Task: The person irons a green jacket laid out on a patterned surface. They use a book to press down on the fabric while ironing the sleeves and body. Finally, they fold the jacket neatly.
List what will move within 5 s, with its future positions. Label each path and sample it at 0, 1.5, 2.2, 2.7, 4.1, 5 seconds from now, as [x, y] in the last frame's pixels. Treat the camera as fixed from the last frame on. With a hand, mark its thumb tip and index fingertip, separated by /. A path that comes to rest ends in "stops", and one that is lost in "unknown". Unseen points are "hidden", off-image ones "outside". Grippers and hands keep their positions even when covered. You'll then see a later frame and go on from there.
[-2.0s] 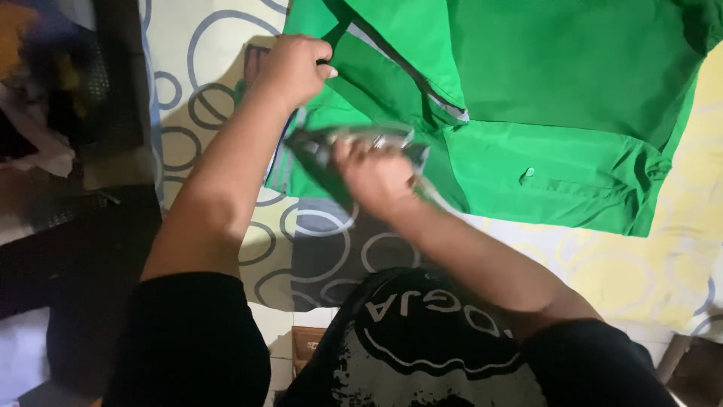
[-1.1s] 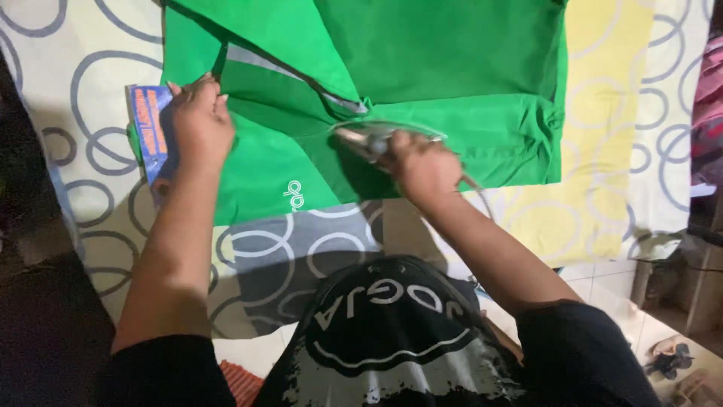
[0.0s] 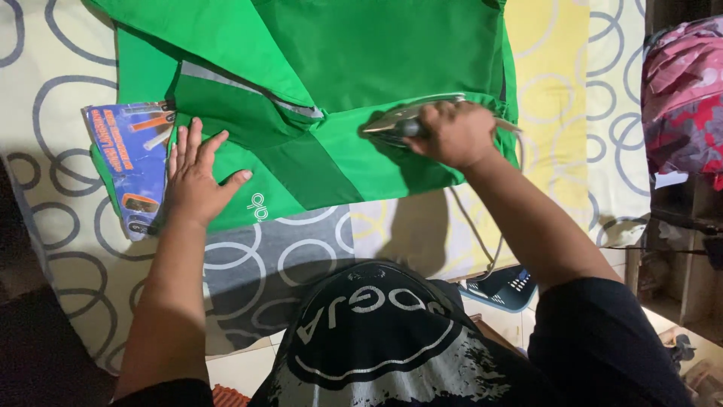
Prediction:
clothes iron: [416, 124] [521, 152] [570, 152] [563, 143] [477, 175] [567, 182]
green jacket: [316, 96] [316, 96] [319, 91] [312, 94] [312, 94] [337, 84]
left hand: [247, 177]/[224, 134] [231, 164]/[224, 133] [230, 164]/[220, 131] [231, 163]/[219, 130] [228, 162]/[218, 131] [266, 164]/[258, 149]
right hand: [412, 140]/[433, 117] [527, 152]/[557, 155] [507, 179]/[513, 171] [569, 135]/[601, 120] [463, 183]/[483, 172] [229, 97]/[199, 46]

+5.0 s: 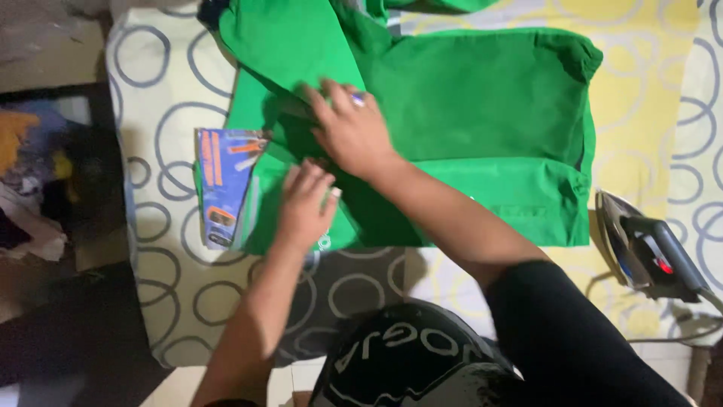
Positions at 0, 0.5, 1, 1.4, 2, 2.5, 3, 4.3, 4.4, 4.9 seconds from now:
clothes iron: [642, 249] [642, 249] [642, 249] [642, 249] [642, 249] [626, 240] [366, 180] [473, 153] [480, 159] [375, 203]
green jacket: [412, 130] [393, 132] [401, 140] [427, 135] [418, 146] [392, 144] stops
left hand: [337, 193]/[333, 179] [370, 198]/[359, 183] [400, 215]/[392, 194] [383, 211]/[379, 189] [318, 221]/[307, 225] [262, 204]/[251, 190] [268, 204]/[277, 185] [270, 205]/[282, 185] [270, 206]/[282, 186] [267, 205]/[279, 181]
right hand: [319, 132]/[307, 91] [422, 190]/[416, 202] [431, 299]/[444, 281] [545, 231]/[561, 223] [563, 214]/[572, 222] [629, 235]/[654, 243] [358, 192]/[370, 179] [478, 150]/[490, 147] [480, 150]/[507, 144] [362, 218]/[365, 203]

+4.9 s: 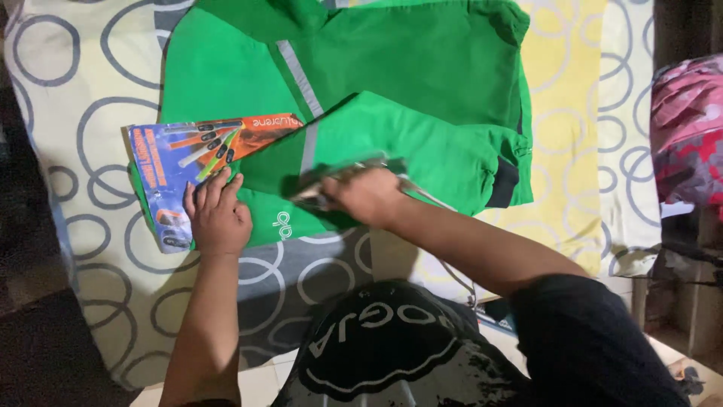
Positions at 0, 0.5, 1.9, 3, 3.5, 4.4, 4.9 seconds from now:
clothes iron: [345, 187] [537, 161] [543, 112] [280, 183] [438, 183] [621, 132] [621, 132]
green jacket: [345, 119] [345, 119] [345, 119] [345, 119] [345, 119] [388, 75] [382, 81]
left hand: [233, 202]/[242, 175] [232, 198]/[242, 176] [224, 205]/[217, 191] [201, 198]/[209, 182] [204, 201]/[220, 184] [181, 21]/[142, 4] [174, 151]/[168, 123]
right hand: [333, 203]/[335, 187] [530, 172]/[555, 163] [561, 115]/[588, 116] [276, 196]/[276, 184] [437, 191]/[459, 176] [520, 6]/outside [563, 97]/[556, 88]

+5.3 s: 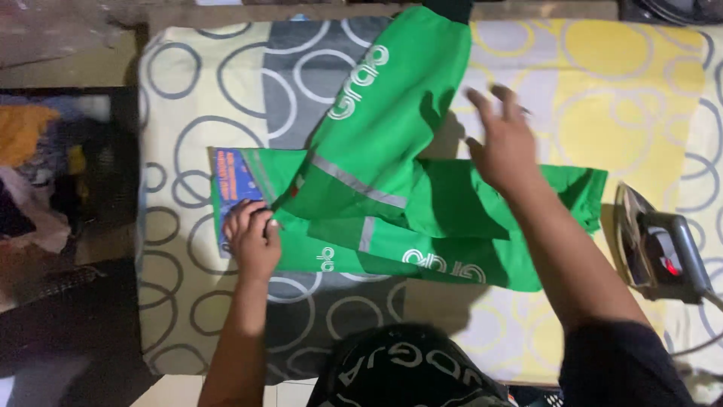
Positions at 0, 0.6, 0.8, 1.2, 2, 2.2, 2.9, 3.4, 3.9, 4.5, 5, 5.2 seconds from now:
clothes iron: [655, 245] [655, 245] [655, 245] [655, 245] [399, 156] [295, 162] [304, 165] [504, 170] [317, 177] [380, 195] [522, 208] [578, 209]
green jacket: [401, 209] [400, 220] [413, 217] [415, 220] [396, 211] [403, 210] [400, 212] [397, 207] [407, 218] [403, 216] [393, 214] [393, 214]
left hand: [275, 222]/[274, 216] [261, 213]/[271, 211] [278, 200]/[281, 197] [283, 205]/[282, 193] [291, 221]/[275, 225] [294, 223]/[279, 228] [291, 227]/[277, 235] [287, 223]/[273, 230] [285, 226]/[269, 231] [285, 227]/[272, 229] [276, 227]/[261, 233] [275, 226]/[259, 233]
right hand: [473, 141]/[470, 95] [513, 263]/[508, 266] [581, 235]/[576, 217] [566, 253]/[568, 242] [412, 167]/[430, 153] [297, 170]/[316, 154] [306, 175]/[324, 158] [503, 170]/[538, 172] [318, 188]/[336, 169] [385, 207]/[409, 193] [521, 217]/[551, 220] [582, 199]/[620, 215]

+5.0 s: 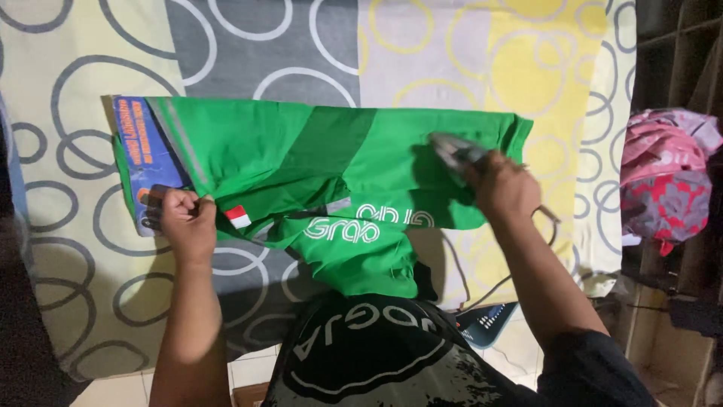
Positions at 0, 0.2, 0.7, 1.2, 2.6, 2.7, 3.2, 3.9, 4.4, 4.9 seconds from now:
clothes iron: [465, 162] [514, 160] [308, 120] [382, 130] [458, 187] [458, 186] [441, 194] [510, 215] [579, 216] [579, 216]
green jacket: [339, 175] [340, 176] [346, 186] [331, 186] [340, 180] [341, 177] [345, 181] [341, 174] [355, 177] [368, 177]
left hand: [208, 199]/[189, 208] [206, 198]/[187, 208] [199, 203]/[182, 210] [199, 204]/[183, 208] [189, 197]/[177, 199] [188, 196]/[177, 198] [191, 192]/[179, 195] [196, 187]/[186, 190] [265, 186]/[271, 180] [333, 190]/[340, 191]
right hand: [464, 171]/[489, 172] [515, 150]/[545, 163] [296, 135]/[312, 104] [375, 142]/[402, 124] [435, 200]/[463, 178] [430, 196]/[464, 177] [413, 200]/[438, 188] [501, 220]/[526, 219] [402, 273]/[424, 250] [476, 289]/[491, 285]

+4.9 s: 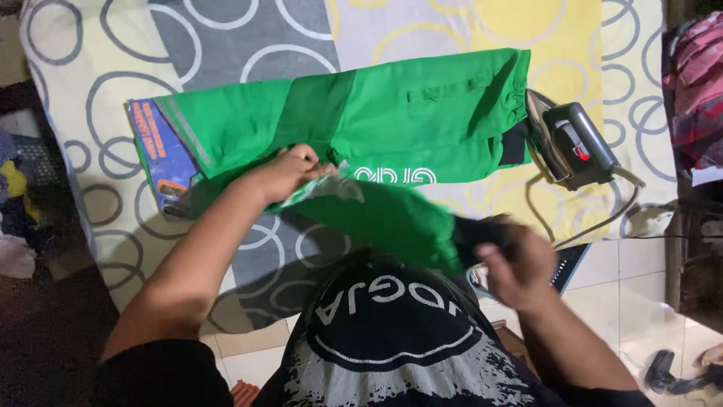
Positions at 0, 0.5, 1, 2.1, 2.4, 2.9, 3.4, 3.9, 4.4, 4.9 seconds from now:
clothes iron: [568, 142] [568, 142] [579, 140] [236, 144] [260, 160] [347, 184] [361, 95] [328, 144] [407, 127] [519, 86]
green jacket: [345, 147] [359, 142] [360, 138] [330, 138] stops
left hand: [323, 168]/[334, 170] [254, 127]/[250, 132] [223, 120]/[211, 123] [199, 134]/[196, 136] [206, 142]/[195, 142] [205, 145]/[192, 140] [282, 161]/[259, 132] [271, 152]/[261, 133] [267, 151]/[263, 135] [265, 150]/[267, 139]
right hand: [476, 247]/[493, 241] [530, 93]/[544, 94] [554, 116]/[595, 100] [248, 147]/[264, 144] [280, 177]/[291, 164] [376, 193]/[401, 176] [390, 107]/[395, 89] [342, 158]/[354, 145] [421, 143]/[437, 132] [518, 88]/[545, 84]

